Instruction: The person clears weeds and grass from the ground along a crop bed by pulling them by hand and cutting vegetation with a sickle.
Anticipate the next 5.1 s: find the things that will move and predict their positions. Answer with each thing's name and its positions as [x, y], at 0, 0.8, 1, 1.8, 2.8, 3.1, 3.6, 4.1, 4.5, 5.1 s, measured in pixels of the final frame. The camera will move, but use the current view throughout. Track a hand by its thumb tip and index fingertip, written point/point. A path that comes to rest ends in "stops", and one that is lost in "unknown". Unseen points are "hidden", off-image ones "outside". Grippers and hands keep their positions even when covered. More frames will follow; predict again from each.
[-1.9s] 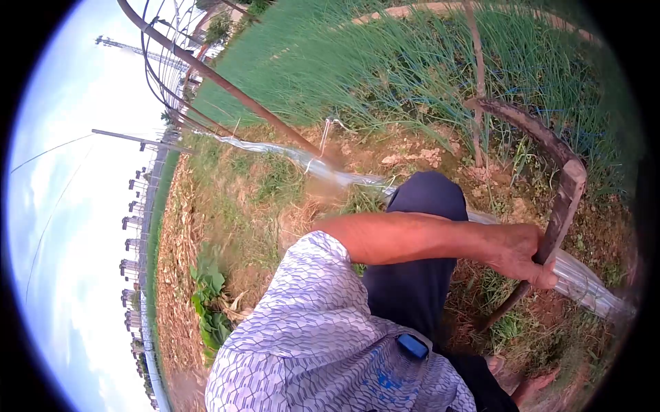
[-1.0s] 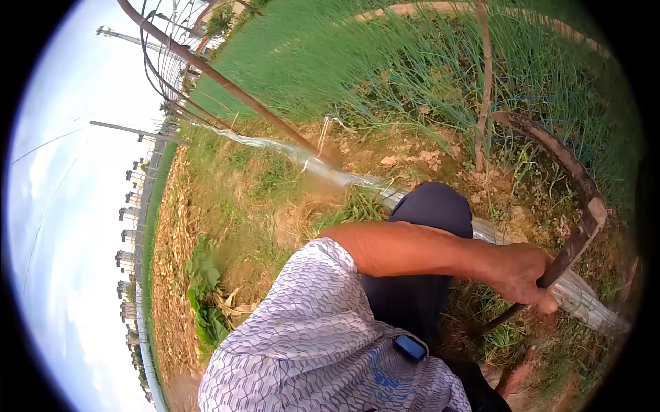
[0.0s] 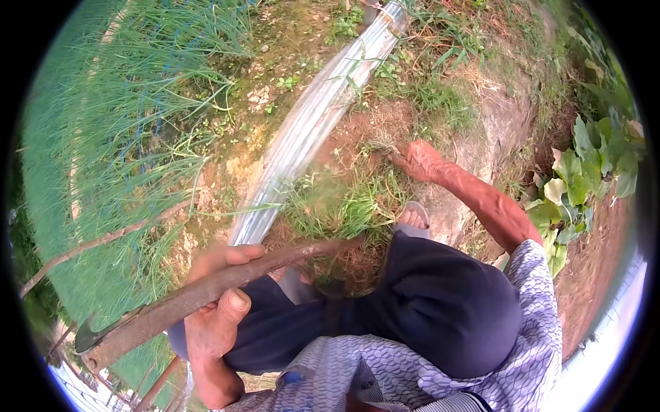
wooden-handled sickle: [180, 302] [195, 252] [202, 257] [197, 246] [211, 248] [210, 238] [209, 229] [181, 258] [171, 282] [151, 331]
left hand: [243, 299]/[240, 253] [231, 248]/[232, 225] [235, 255]/[235, 229] [245, 245]/[235, 216] [240, 248]/[236, 216] [240, 233]/[237, 207] [228, 223]/[228, 201] [235, 255]/[228, 222] [239, 274]/[230, 240] [246, 294]/[239, 259]
right hand: [392, 160]/[404, 160] [363, 105]/[371, 117] [377, 140]/[383, 137] [423, 99]/[424, 89] [424, 156]/[429, 152] [458, 113]/[456, 94] [421, 171]/[425, 163] [429, 138]/[428, 125] [378, 94]/[376, 68] [376, 117]/[392, 112]

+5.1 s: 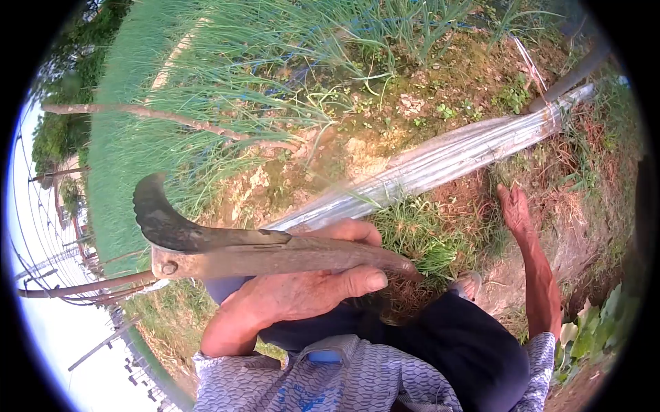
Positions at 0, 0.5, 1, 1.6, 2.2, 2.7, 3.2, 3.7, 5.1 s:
wooden-handled sickle: [227, 257] [315, 200] [147, 166] [244, 56] [233, 220] [223, 250] [170, 284] [153, 313] [149, 295]
bunch of long green grass: hidden [252, 288] [252, 288] [252, 288] [252, 288] [223, 308] [214, 292] stops
left hand: [387, 285]/[379, 247] [327, 322]/[328, 279] [259, 308]/[260, 282] [167, 254]/[179, 245] [268, 318]/[257, 320] [212, 325]/[205, 324] [249, 305]/[239, 310] stops
right hand: [496, 189]/[505, 193] [459, 244]/[470, 238] [451, 226]/[469, 221] [407, 242]/[436, 235] [285, 225]/[287, 209] [265, 249]/[257, 232] [193, 282]/[188, 268] [174, 310]/[176, 304] [180, 287]/[172, 276]

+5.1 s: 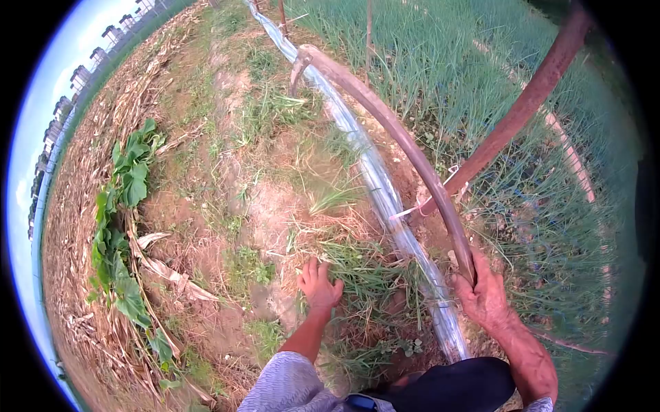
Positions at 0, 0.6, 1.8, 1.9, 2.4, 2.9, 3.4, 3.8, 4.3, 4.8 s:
wooden-handled sickle: [382, 111] [509, 166] [546, 392] [531, 410] outside outside outside outside outside outside
left hand: [338, 280]/[326, 264] [344, 291]/[345, 278] [460, 388]/[454, 375] [469, 395]/[464, 383] outside outside outside outside outside outside
right hand: [460, 281]/[469, 252] [518, 368]/[522, 359] outside outside outside outside outside outside outside outside

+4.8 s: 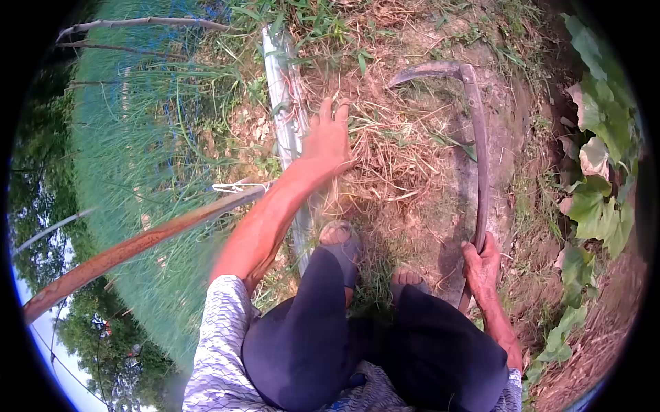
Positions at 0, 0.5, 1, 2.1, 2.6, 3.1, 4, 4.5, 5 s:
wooden-handled sickle: [478, 118] [444, 206] [439, 143] [528, 63] [526, 15] [537, 19] outside outside outside
clump of dry brown grass: [387, 154] [395, 221] [386, 194] [389, 120] stops
bundle of leafy weeds and dry stems: hidden hidden hidden [342, 1] [342, 1] [342, 1] [382, 7] outside outside
left hand: [345, 144]/[344, 124] [365, 239]/[362, 231] [332, 202]/[331, 175] [352, 111]/[362, 95] [375, 42]/[385, 21] outside outside/[413, 2] outside outside
right hand: [466, 244]/[472, 243] [457, 301]/[465, 301] [454, 260]/[461, 257] [515, 268]/[530, 267] [530, 130]/[533, 129] [540, 101]/[544, 104] [518, 76]/[523, 77] outside [475, 43]/[481, 39]

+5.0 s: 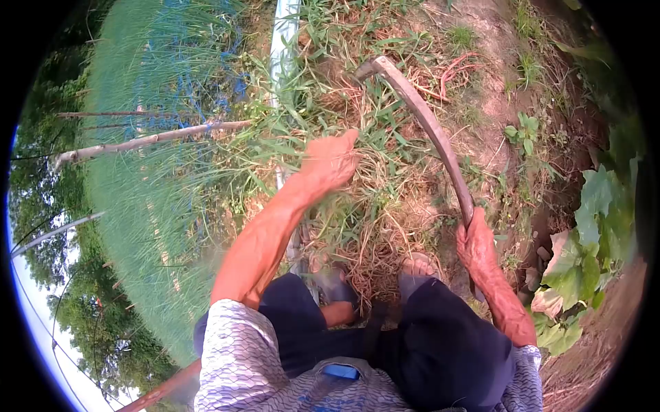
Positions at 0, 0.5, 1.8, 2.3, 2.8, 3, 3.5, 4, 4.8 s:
wooden-handled sickle: [421, 111] [442, 115] [404, 137] [401, 109] [381, 124] [397, 138] [399, 121] [390, 146] [503, 234]
bundle of leafy weeds and dry stems: [356, 175] [362, 177] [352, 192] [351, 185] [345, 188] [352, 203] [375, 215] [368, 218] [376, 268]
left hand: [354, 153]/[349, 147] [358, 169]/[346, 143] [328, 155]/[327, 146] [324, 141]/[313, 109] [319, 132]/[314, 137] [336, 186]/[324, 189] [349, 215]/[341, 187] [330, 196]/[323, 201] [350, 298]/[349, 296]
right hand: [464, 229]/[471, 226] [466, 236]/[473, 230] [445, 249]/[454, 242] [436, 219]/[444, 211] [419, 219]/[428, 212] [440, 244]/[448, 234] [441, 229]/[448, 219] [442, 248]/[448, 234] [515, 304]/[521, 298]

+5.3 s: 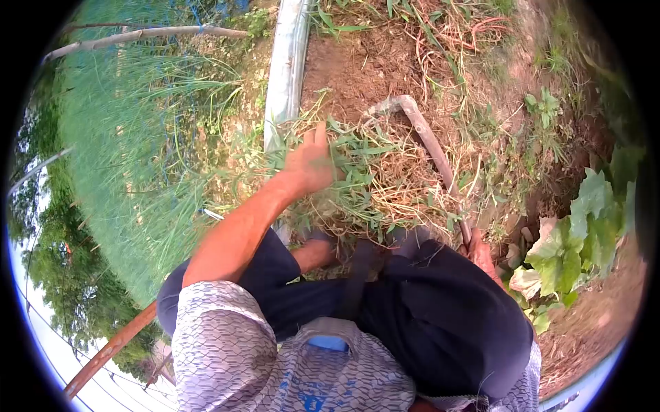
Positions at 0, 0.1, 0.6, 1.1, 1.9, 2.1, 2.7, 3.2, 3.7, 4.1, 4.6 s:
wooden-handled sickle: [428, 139] [435, 146] [501, 206] [507, 115] [526, 81] [495, 97] [463, 114] [499, 175] [544, 97] [498, 68] [487, 84]
bundle of leafy weeds and dry stems: [366, 180] [372, 181] [407, 250] [403, 159] [422, 175] [402, 197] [388, 215] [399, 200] [428, 139] stops
left hand: [340, 167]/[323, 123] [338, 175]/[323, 146] [409, 254]/[401, 242] [342, 38]/[309, 22] [396, 184]/[412, 132] [378, 212]/[393, 178] [369, 226]/[368, 193] [373, 207]/[378, 192] [354, 96]/[368, 68] outside outside
right hand: [461, 239]/[469, 232] [462, 249]/[470, 240] [488, 299]/[493, 293] [474, 247]/[477, 241] [497, 197]/[504, 192] [486, 215]/[496, 207] [456, 237]/[464, 234] [473, 284]/[475, 283] [506, 217]/[508, 211] [484, 183]/[483, 174] [458, 197]/[466, 187]

